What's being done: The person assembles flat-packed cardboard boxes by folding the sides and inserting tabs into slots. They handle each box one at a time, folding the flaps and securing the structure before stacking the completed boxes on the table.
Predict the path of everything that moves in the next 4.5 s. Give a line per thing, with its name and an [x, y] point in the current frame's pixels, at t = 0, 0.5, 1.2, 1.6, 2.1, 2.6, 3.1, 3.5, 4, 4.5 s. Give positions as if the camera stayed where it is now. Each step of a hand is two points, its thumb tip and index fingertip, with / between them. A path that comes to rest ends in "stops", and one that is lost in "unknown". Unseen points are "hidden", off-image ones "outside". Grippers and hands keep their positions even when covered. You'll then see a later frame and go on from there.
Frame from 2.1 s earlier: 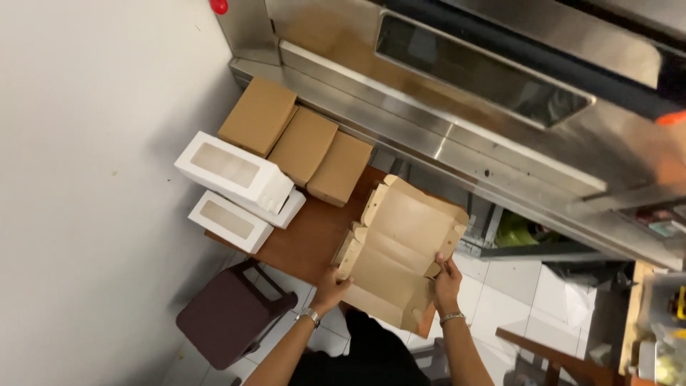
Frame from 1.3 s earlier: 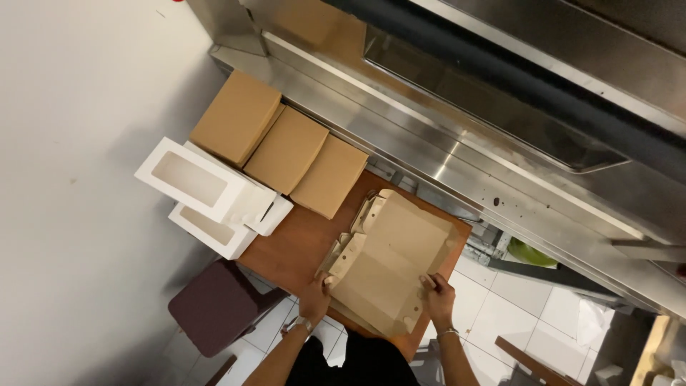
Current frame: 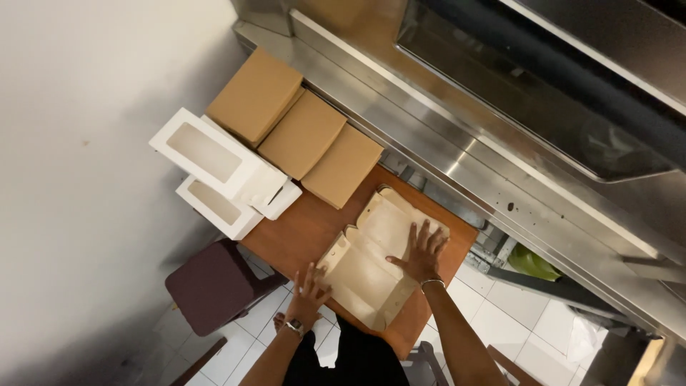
brown cardboard box: [254, 94] [254, 94] [260, 78] [186, 351] outside [128, 385] outside outside outside [180, 364]
left hand: [325, 320]/[333, 288] [310, 320]/[313, 297] [268, 341]/[267, 331] outside/[70, 362] outside/[19, 385] outside/[74, 363] outside outside outside [77, 366]/[94, 351]
right hand: [385, 258]/[414, 222] [305, 146]/[301, 161] [273, 100]/[279, 105] [232, 325]/[224, 326] outside [189, 363]/[194, 334] outside outside outside [262, 310]/[278, 276]

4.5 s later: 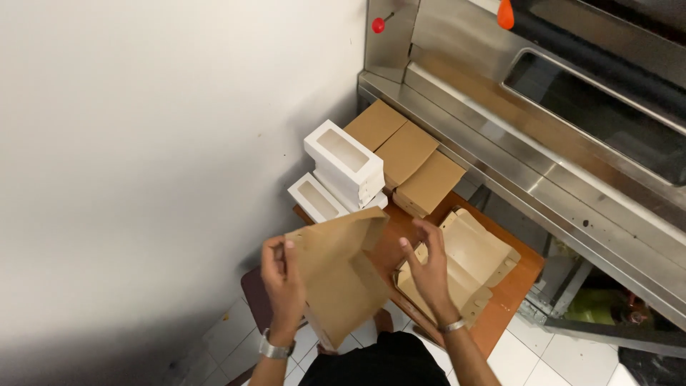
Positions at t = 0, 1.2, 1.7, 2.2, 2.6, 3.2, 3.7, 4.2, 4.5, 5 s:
brown cardboard box: [339, 272] [374, 247] [364, 247] [363, 269] [360, 275] [359, 271] [354, 285] [354, 270] [360, 258] [369, 269]
left hand: [288, 245]/[292, 243] [371, 239]/[358, 235] [394, 252]/[381, 248] [393, 250]/[383, 246] [350, 257]/[347, 253] [341, 260]/[340, 255] [357, 245]/[357, 240] [361, 244]/[361, 239] [373, 248]/[377, 235] [386, 271]/[388, 261]
right hand: [404, 240]/[412, 221] [406, 247]/[411, 219] [404, 251]/[406, 230] [412, 259]/[407, 245] [408, 270]/[419, 263] [406, 259]/[413, 256] [408, 265]/[416, 264] [411, 252]/[408, 255] [411, 274]/[408, 260] [410, 265]/[409, 263]

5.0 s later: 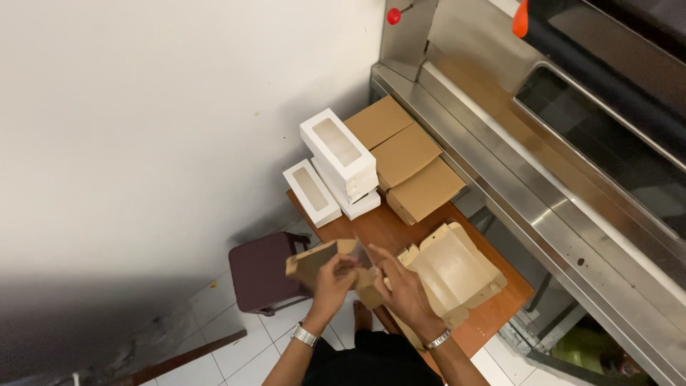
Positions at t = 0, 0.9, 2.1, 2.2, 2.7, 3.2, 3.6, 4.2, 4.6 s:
brown cardboard box: [334, 268] [302, 279] [150, 201] [169, 184] [249, 209] [322, 257] [370, 251] [375, 215] [351, 238]
left hand: [354, 273]/[358, 263] [317, 232]/[340, 234] [311, 238]/[304, 230] [308, 227]/[316, 215] [339, 270]/[346, 241] [357, 275]/[354, 275] [345, 284]/[352, 295] [312, 238]/[309, 227] [352, 256]/[349, 253]
right hand: [375, 272]/[375, 270] [352, 287]/[356, 254] [307, 254]/[309, 228] [309, 255]/[320, 224] [334, 269]/[338, 252] [361, 274]/[363, 280] [403, 258]/[402, 257] [458, 263]/[458, 256] [363, 283]/[389, 228]

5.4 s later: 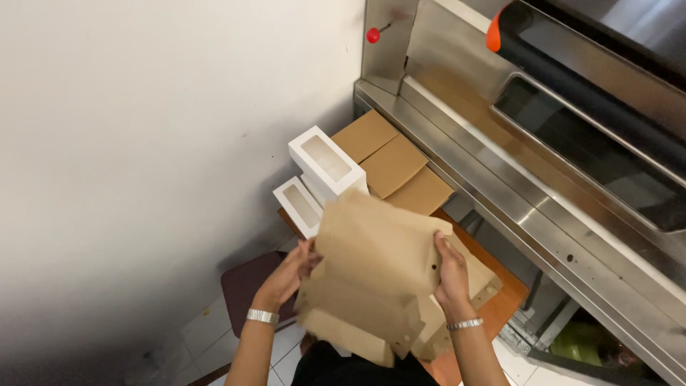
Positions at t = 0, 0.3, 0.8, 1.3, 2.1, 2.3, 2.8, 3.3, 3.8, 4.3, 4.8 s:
brown cardboard box: [370, 279] [388, 286] [437, 291] [435, 283] [429, 289] stops
brown cardboard box: [422, 193] [422, 193] [422, 193] [422, 193] [422, 193] [414, 195] [365, 274] [307, 288] [270, 315] [261, 318] [286, 289]
left hand: [308, 236]/[322, 236] [339, 303]/[342, 301] [377, 290]/[376, 289] [390, 302]/[389, 308] [334, 333]/[334, 328] [321, 335]/[322, 331] [377, 316]/[345, 244] [318, 283]/[294, 239] [237, 287]/[236, 250] [265, 263]/[269, 256] [276, 271]/[277, 269]
right hand: [436, 229]/[427, 232] [449, 254]/[434, 252] [487, 294]/[499, 299] [398, 333]/[429, 298] [413, 200]/[432, 210] [414, 206]/[419, 219] [387, 281]/[372, 286] [315, 302]/[331, 262] [323, 277]/[322, 256] [299, 267]/[302, 264] [295, 273]/[298, 282]

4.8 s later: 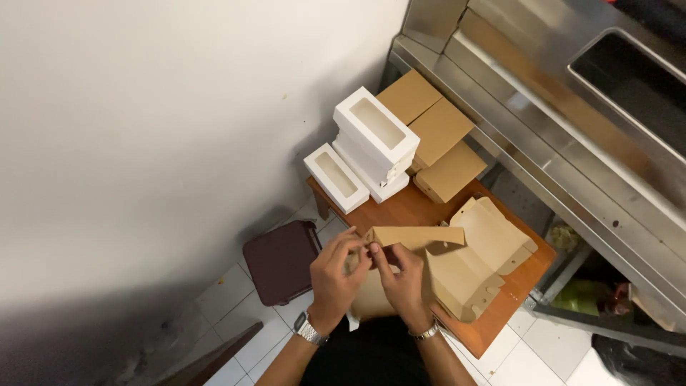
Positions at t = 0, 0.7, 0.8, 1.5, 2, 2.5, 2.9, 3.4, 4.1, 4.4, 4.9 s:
brown cardboard box: [394, 266] [346, 263] [345, 268] [347, 240] [360, 200] [331, 239] [319, 240] [317, 235] [309, 225] [329, 220] [341, 236]
left hand: [364, 245]/[367, 243] [283, 213]/[283, 209] [289, 212]/[276, 209] [368, 237]/[368, 236] [326, 214]/[337, 200] [369, 245]/[371, 231] [363, 241]/[363, 234] [367, 246]/[367, 236] [335, 240]/[341, 233] [339, 220]/[348, 204] [375, 251]/[376, 229]
right hand: [373, 246]/[374, 255] [396, 232]/[403, 210] [396, 227]/[411, 204] [374, 244]/[379, 243] [377, 231]/[415, 208] [366, 244]/[376, 226] [369, 246]/[373, 233] [376, 250]/[379, 255] [369, 245]/[368, 251] [356, 266]/[370, 227] [379, 256]/[384, 256]

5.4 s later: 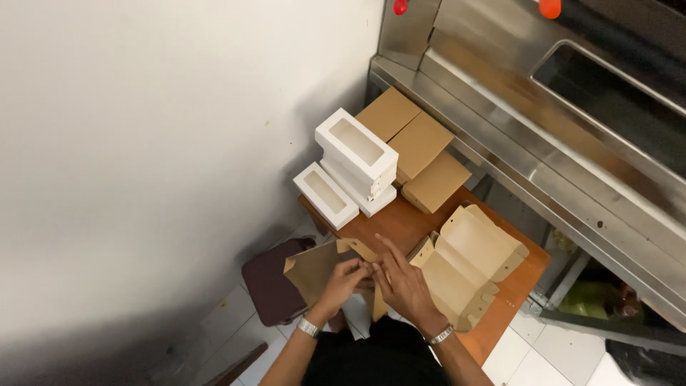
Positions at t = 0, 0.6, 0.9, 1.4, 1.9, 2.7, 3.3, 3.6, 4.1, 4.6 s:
brown cardboard box: [334, 274] [381, 286] [384, 278] [409, 266] [413, 251] [404, 278] [426, 292] [430, 261] [431, 258] [414, 269]
left hand: [372, 266]/[369, 275] [328, 242]/[335, 243] [418, 260]/[417, 258] [444, 257]/[436, 240] [406, 236]/[403, 220] [422, 275]/[420, 262] [434, 291]/[430, 279] [382, 284]/[342, 285] [372, 266]/[365, 254] [382, 223]/[362, 200]
right hand: [374, 267]/[376, 267] [418, 288]/[418, 253] [421, 273]/[426, 253] [444, 257]/[444, 256] [437, 264]/[432, 239] [441, 260]/[433, 249] [450, 262]/[443, 247] [502, 256]/[517, 227] [525, 253]/[512, 247] [466, 252]/[465, 243]

